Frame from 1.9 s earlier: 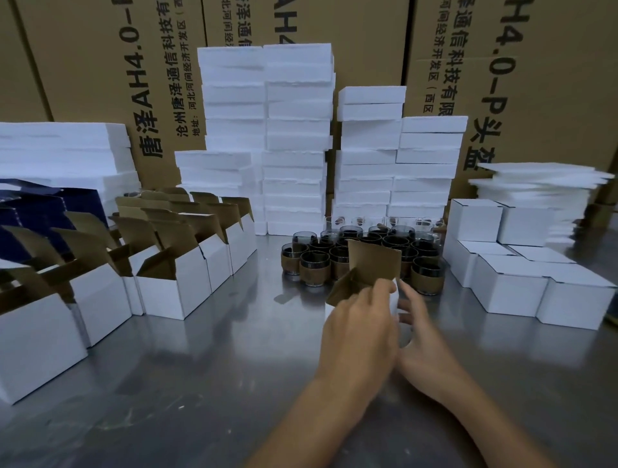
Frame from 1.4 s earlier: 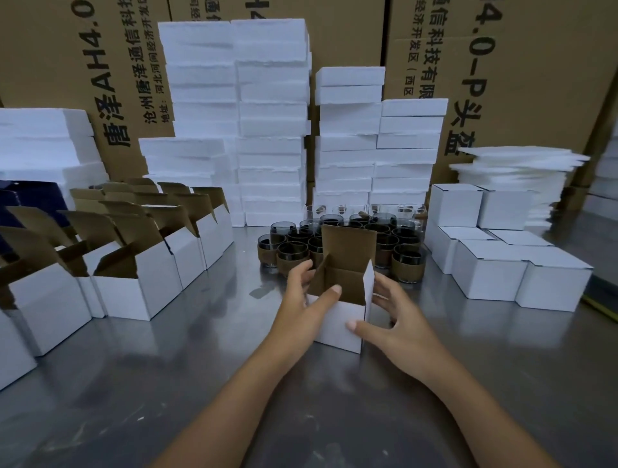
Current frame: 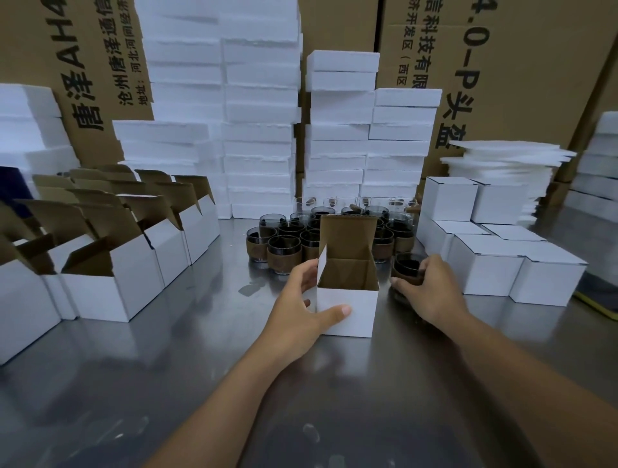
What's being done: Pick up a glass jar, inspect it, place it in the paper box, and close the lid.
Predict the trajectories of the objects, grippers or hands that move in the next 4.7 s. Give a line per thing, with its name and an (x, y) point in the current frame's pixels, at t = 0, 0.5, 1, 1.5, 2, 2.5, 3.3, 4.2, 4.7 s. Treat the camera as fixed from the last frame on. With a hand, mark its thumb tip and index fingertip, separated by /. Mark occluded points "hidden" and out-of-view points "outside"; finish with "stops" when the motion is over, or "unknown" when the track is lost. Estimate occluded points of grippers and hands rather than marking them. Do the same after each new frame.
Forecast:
white paper box: (348, 294) (363, 302) stops
glass jar with brown sleeve: (408, 276) (405, 268) (385, 298) (390, 293) (385, 301) (374, 309) (373, 309) (382, 313) (385, 303)
left hand: (350, 304)/(323, 259) (328, 293)/(300, 270) (359, 308)/(358, 292) (348, 300)/(362, 290) (348, 298)/(369, 307) (350, 288)/(373, 289) (352, 296)/(373, 289) (361, 309)/(361, 304) (358, 319)/(359, 290)
right hand: (391, 277)/(417, 270) (392, 270)/(413, 253) (387, 301)/(379, 276) (405, 279)/(375, 280) (373, 299)/(386, 273) (344, 327)/(382, 275) (344, 333)/(379, 282) (398, 284)/(361, 288) (395, 297)/(376, 283)

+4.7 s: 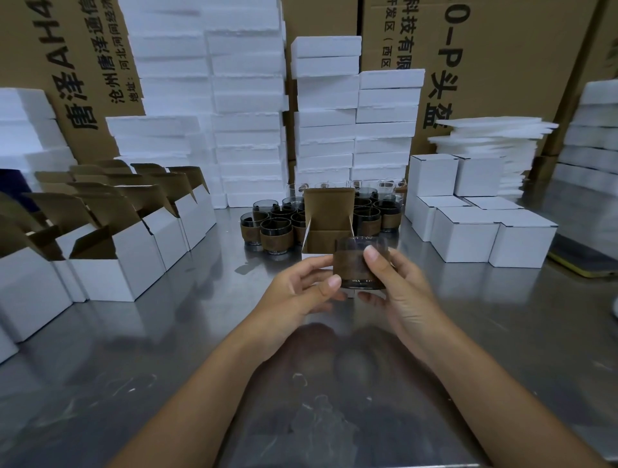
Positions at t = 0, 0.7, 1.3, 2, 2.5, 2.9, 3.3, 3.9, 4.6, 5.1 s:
white paper box: (323, 251) (323, 251) (333, 278) (354, 289) (355, 291) (355, 294) (351, 289) (349, 286) (351, 290) (352, 291)
glass jar with brown sleeve: (360, 263) (358, 258) (360, 253) (362, 237) (357, 241) (357, 247) (351, 259) (350, 269) hidden hidden
left hand: (338, 280)/(341, 258) (316, 258)/(322, 242) (322, 271)/(328, 262) (348, 280)/(339, 280) (350, 286)/(336, 280) (348, 287)/(336, 281) (344, 284)/(331, 278) (337, 267)/(334, 246) (324, 256)/(342, 262) (321, 254)/(337, 252)
right hand: (366, 255)/(355, 249) (361, 266)/(362, 235) (360, 264)/(372, 224) (354, 249)/(381, 203) (342, 262)/(368, 206) (346, 265)/(356, 253) (352, 269)/(353, 265) (374, 245)/(371, 231) (362, 260)/(371, 221) (367, 257)/(364, 250)

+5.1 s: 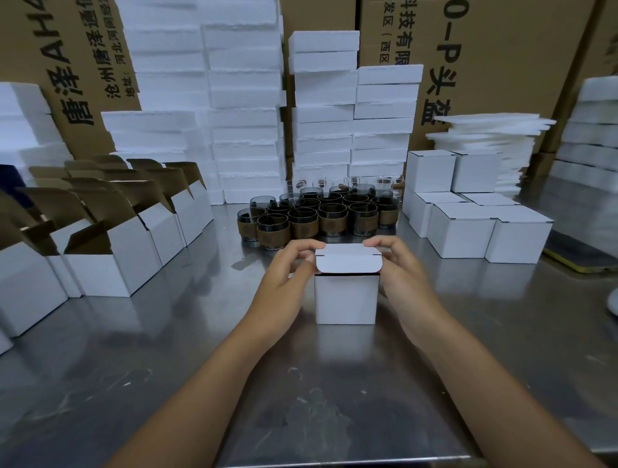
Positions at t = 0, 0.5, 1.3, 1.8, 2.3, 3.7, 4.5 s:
white paper box: (347, 285) (342, 288) (341, 288) (342, 284) (337, 279) (491, 182) (486, 172)
left hand: (317, 249)/(333, 247) (326, 256)/(323, 249) (315, 260)/(323, 249) (325, 262)/(319, 242) (318, 252)/(312, 237) (303, 264)/(309, 259) (290, 258)/(296, 255)
right hand: (363, 253)/(360, 245) (354, 249)/(349, 241) (360, 253)/(351, 252) (358, 253)/(359, 250) (316, 296)/(348, 242) (468, 180)/(504, 156) (345, 269)/(341, 269)

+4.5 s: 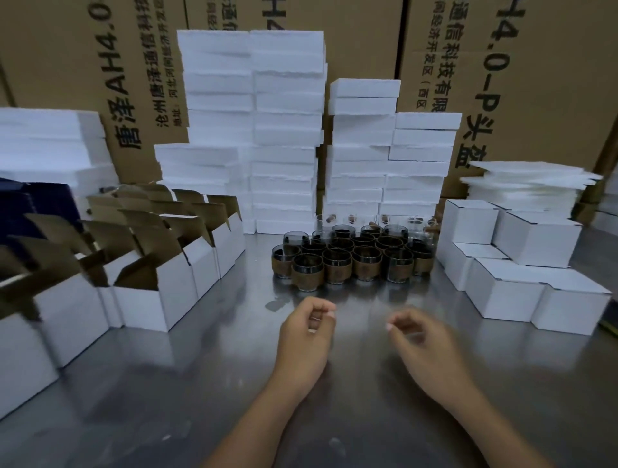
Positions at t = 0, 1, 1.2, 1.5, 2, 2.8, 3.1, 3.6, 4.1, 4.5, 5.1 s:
white paper box: (154, 290) (164, 285) (187, 290) (285, 286) (365, 301) (374, 300) stops
glass jar with brown sleeve: (308, 272) (308, 272) (308, 272) (308, 272) (308, 272) (310, 273) (306, 279) (290, 281) (375, 313) (383, 316) (399, 309)
left hand: (329, 311)/(337, 309) (175, 296)/(169, 265) (203, 291)/(198, 262) (303, 298)/(310, 270) (388, 319)/(396, 292) (305, 279)/(303, 255) (313, 281)/(307, 274) (309, 282)/(284, 260) (392, 324)/(365, 278) (373, 310)/(368, 287) (362, 307)/(376, 295)
right hand: (385, 326)/(383, 328) (403, 323)/(402, 328) (401, 323)/(400, 328) (398, 324)/(398, 329) (377, 321)/(393, 279) (385, 322)/(395, 286) (382, 322)/(395, 286) (378, 324)/(394, 288) (371, 354)/(398, 291) (375, 333)/(382, 297) (405, 302)/(387, 306)

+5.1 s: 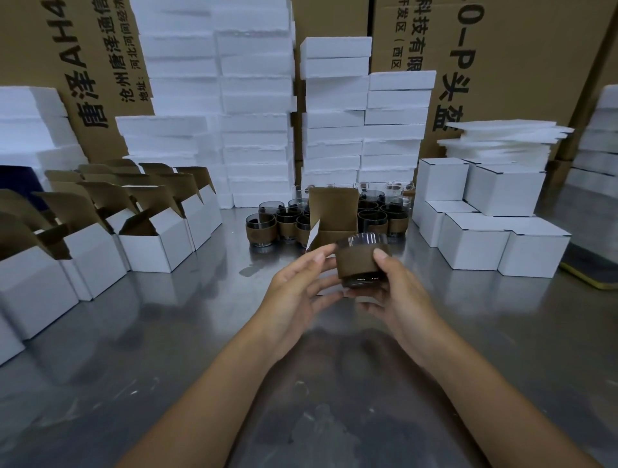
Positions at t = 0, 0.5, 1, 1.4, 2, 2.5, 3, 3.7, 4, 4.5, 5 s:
white paper box: (328, 246) (328, 246) (328, 246) (328, 246) (328, 246) (328, 246) (328, 246) (328, 246) (328, 246) (328, 246) (330, 265)
glass jar with brown sleeve: (363, 260) (366, 260) (363, 269) (362, 270) (361, 273) (362, 270) (358, 277) (363, 270) (361, 262) (360, 258) (368, 253)
left hand: (324, 257)/(341, 247) (325, 257)/(341, 247) (334, 260)/(358, 260) (335, 262)/(359, 254) (344, 286)/(348, 246) (338, 266)/(348, 245) (345, 268)/(354, 256) (338, 270)/(342, 254) (339, 273)/(341, 246) (338, 271)/(339, 243) (328, 267)/(330, 243)
right hand: (368, 251)/(352, 257) (375, 249)/(357, 258) (337, 280)/(353, 257) (333, 289)/(359, 247) (335, 298)/(358, 248) (334, 290)/(352, 255) (359, 265)/(339, 264) (355, 273)/(360, 254) (342, 281)/(364, 241) (341, 282)/(361, 238) (354, 268)/(376, 233)

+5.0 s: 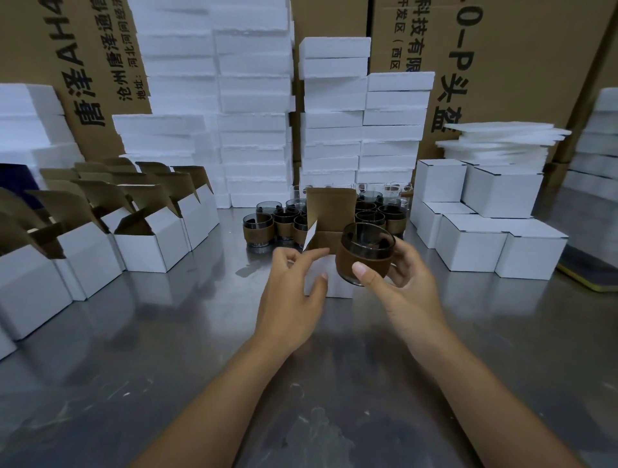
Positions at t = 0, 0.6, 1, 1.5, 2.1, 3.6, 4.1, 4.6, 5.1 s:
white paper box: (327, 265) (346, 280) (361, 290) (364, 293) (362, 291) (359, 286) (349, 292) (350, 295) (352, 298)
glass jar with brown sleeve: (365, 254) (359, 243) (368, 241) (367, 247) (366, 244) (356, 273) (356, 273) (356, 273) hidden
left hand: (325, 268)/(327, 243) (329, 272)/(325, 264) (348, 280)/(340, 276) (356, 285)/(339, 281) (356, 285)/(342, 278) (323, 245)/(321, 224) (330, 266)/(332, 244) (333, 269)/(335, 250) (336, 269)/(323, 244)
right hand: (351, 269)/(373, 234) (351, 263)/(363, 226) (361, 257)/(373, 220) (356, 265)/(384, 213) (357, 267)/(364, 257) (389, 249)/(391, 240) (376, 247)/(375, 242) (375, 250)/(363, 241) (362, 267)/(368, 234)

